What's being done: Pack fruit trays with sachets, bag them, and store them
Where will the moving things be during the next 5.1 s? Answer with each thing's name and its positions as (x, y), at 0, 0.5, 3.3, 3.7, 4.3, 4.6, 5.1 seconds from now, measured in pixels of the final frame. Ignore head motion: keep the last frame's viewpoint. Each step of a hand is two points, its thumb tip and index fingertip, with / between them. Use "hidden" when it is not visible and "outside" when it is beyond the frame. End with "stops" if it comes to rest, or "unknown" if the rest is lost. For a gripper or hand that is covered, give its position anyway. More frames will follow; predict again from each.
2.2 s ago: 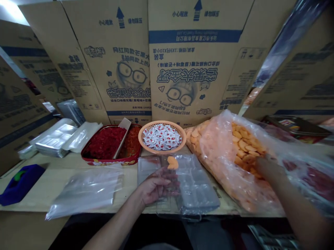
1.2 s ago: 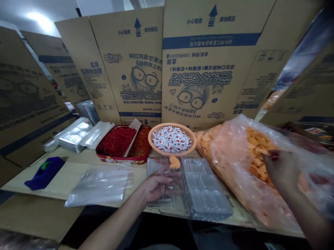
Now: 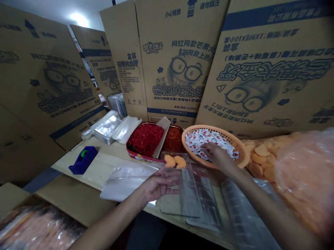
clear compartment tray: (175, 177) (163, 172) (141, 169) (132, 168) (135, 162) stops
orange mango-shaped piece: (170, 161) (157, 157) (131, 158) (123, 158) (125, 153) stops
orange mango-shaped piece: (181, 162) (166, 156) (140, 155) (131, 154) (132, 150) stops
white and red sachet: hidden hidden (135, 171) (127, 169) (129, 162) stops
white and red sachet: hidden hidden (147, 166) (138, 164) (139, 157) stops
wrapped orange candy: hidden hidden hidden hidden (157, 150) (144, 167) (144, 165)
left hand: (171, 184)/(174, 168) (159, 178)/(161, 163) (133, 180)/(135, 160) (125, 177)/(127, 158) (127, 169)/(130, 153) (128, 168)/(130, 154) (128, 169)/(130, 156)
right hand: (202, 152)/(199, 151) (205, 152)/(205, 155) (166, 154)/(164, 154) (165, 158)/(163, 158) (156, 152)/(158, 149) (147, 164)/(145, 163) (146, 162)/(145, 160)

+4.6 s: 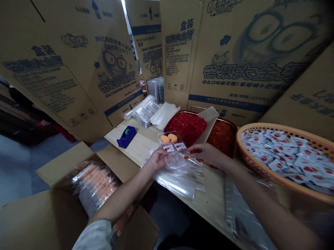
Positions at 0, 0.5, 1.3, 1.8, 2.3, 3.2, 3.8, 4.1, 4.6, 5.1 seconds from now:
clear compartment tray: (175, 150) (175, 150) (172, 148) (173, 150) (173, 150) (174, 150) (172, 149) (173, 151) (185, 161) (186, 169)
orange mango-shaped piece: (165, 139) (165, 139) (165, 139) (165, 139) (165, 139) (166, 140) (163, 139) (164, 140) (174, 147) (176, 154)
orange mango-shaped piece: (173, 138) (173, 138) (173, 138) (173, 138) (173, 138) (174, 138) (171, 138) (173, 139) (184, 147) (187, 154)
white and red sachet: (169, 149) (169, 149) (167, 149) (169, 149) (169, 150) (169, 149) (166, 149) (167, 150) (177, 159) (178, 167)
white and red sachet: (180, 147) (180, 146) hidden hidden (179, 147) (180, 147) (178, 147) (179, 148) (192, 159) (194, 167)
wrapped orange candy: (186, 158) (186, 155) (172, 160) (171, 161) (170, 162) (171, 162) (168, 162) (170, 163) (177, 176) (178, 185)
wrapped orange candy: hidden hidden hidden (175, 153) (178, 157) (186, 157) (183, 156) (185, 158) (198, 172) (200, 182)
wrapped red candy: hidden hidden hidden hidden hidden hidden hidden (190, 143) (188, 172) (189, 182)
left hand: (167, 154)/(170, 141) (167, 154)/(170, 143) (167, 154)/(170, 144) (168, 155)/(170, 144) (167, 155)/(170, 143) (167, 155)/(170, 144) (165, 154)/(168, 142) (166, 156)/(169, 142) (173, 167)/(177, 148) (176, 175)/(180, 155)
right hand: (190, 156)/(187, 153) (189, 153)/(187, 151) (168, 156)/(170, 155) (174, 151)/(175, 149) (176, 161)/(172, 160) (202, 140)/(199, 136) (190, 143)/(190, 143) (191, 142)/(190, 142) (223, 164)/(218, 161) (245, 173)/(239, 170)

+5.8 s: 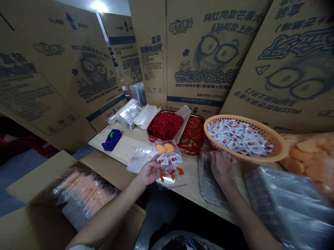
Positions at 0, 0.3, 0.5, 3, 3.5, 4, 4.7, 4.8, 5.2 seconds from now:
clear compartment tray: (169, 161) (172, 162) (176, 165) (246, 181) (243, 166) (241, 152) (217, 130) (215, 131) (212, 138)
orange mango-shaped piece: (161, 149) (164, 148) (167, 149) (242, 148) (244, 141) (247, 133) (230, 115) (228, 116) (221, 122)
orange mango-shaped piece: (170, 147) (173, 148) (176, 149) (263, 157) (263, 150) (263, 143) (242, 123) (240, 124) (234, 130)
white and red sachet: (163, 161) (166, 161) (170, 163) (233, 167) (231, 155) (229, 143) (212, 122) (210, 124) (206, 131)
white and red sachet: (175, 159) (179, 160) (183, 161) (261, 182) (255, 169) (250, 158) (225, 135) (223, 136) (219, 142)
wrapped orange candy: (163, 176) (166, 177) (170, 179) (222, 187) (217, 169) (212, 154) (195, 131) (194, 133) (191, 141)
wrapped orange candy: (181, 171) (184, 172) (188, 174) (263, 208) (250, 189) (240, 173) (214, 146) (212, 149) (210, 155)
wrapped red candy: (173, 172) (176, 173) (180, 175) (242, 198) (232, 179) (225, 163) (203, 138) (202, 141) (200, 148)
clear plastic tray lid: (217, 180) (218, 175) (195, 167) (251, 180) (248, 165) (245, 151) (225, 129) (222, 131) (218, 138)
clear plastic bag: (145, 160) (145, 160) (145, 160) (145, 160) (167, 164) (178, 157) (237, 194) (233, 193) (218, 193)
left hand: (161, 167)/(163, 150) (163, 167)/(166, 151) (167, 159)/(171, 153) (167, 151)/(165, 152) (166, 147)/(169, 146) (171, 141)/(167, 146) (182, 164)/(173, 161) (179, 162)/(171, 160) (179, 160)/(171, 161)
right hand: (212, 152)/(210, 154) (212, 147)/(213, 156) (183, 139)/(187, 149) (269, 180)/(260, 166) unknown

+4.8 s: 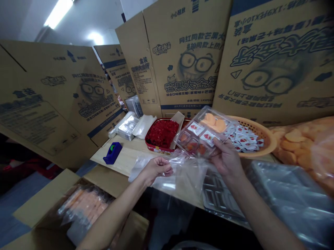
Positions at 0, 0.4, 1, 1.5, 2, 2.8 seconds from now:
clear compartment tray: (201, 134) (200, 140) (199, 143) (195, 148) (193, 150) (188, 154)
orange mango-shaped piece: (209, 119) (205, 125) (202, 128) (194, 132) (192, 134) (188, 138)
orange mango-shaped piece: (220, 125) (217, 130) (214, 133) (205, 135) (202, 137) (197, 142)
white and red sachet: (196, 128) (194, 134) (192, 138) (187, 145) (185, 146) (181, 151)
white and red sachet: (209, 138) (207, 143) (206, 146) (202, 150) (199, 151) (194, 155)
wrapped orange candy: (184, 138) (183, 145) (183, 150) (181, 157) (179, 158) (175, 167)
wrapped orange candy: (201, 150) (201, 156) (202, 160) (201, 165) (199, 166) (194, 170)
wrapped red candy: (192, 144) (191, 151) (192, 155) (191, 162) (189, 164) (184, 170)
clear plastic tray lid: (201, 133) (200, 140) (199, 143) (195, 148) (193, 149) (188, 154)
clear plastic bag: (185, 178) (183, 181) (174, 184) (175, 196) stops
left hand: (172, 166)/(167, 165) (173, 164)/(168, 166) (167, 162)/(162, 164) (170, 167)/(170, 171) (172, 170)/(175, 173) (174, 163)/(176, 162)
right hand: (212, 139)/(217, 136) (211, 145)/(216, 142) (210, 148)/(214, 143) (206, 150)/(208, 146) (203, 150)/(206, 147) (198, 154)/(201, 152)

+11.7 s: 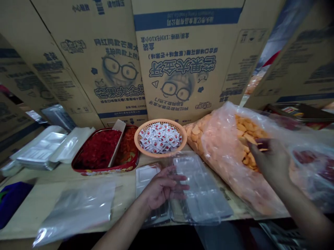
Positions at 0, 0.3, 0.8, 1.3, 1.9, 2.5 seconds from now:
clear compartment tray: (185, 184) (187, 184) (182, 187) (179, 188) (166, 188) (145, 189)
orange mango-shaped piece: (250, 139) (186, 162) (180, 167) (177, 166) (157, 166) (134, 170)
orange mango-shaped piece: hidden hidden hidden hidden (169, 166) (143, 168)
left hand: (177, 185)/(177, 168) (183, 193)/(183, 171) (181, 192)/(181, 171) (176, 191)/(177, 170) (152, 194)/(156, 169) (130, 191)/(133, 173)
right hand: (251, 141)/(252, 141) (194, 168)/(188, 169) (231, 155)/(224, 152) (278, 155)/(279, 163) (169, 161)/(167, 159) (162, 144)/(159, 142)

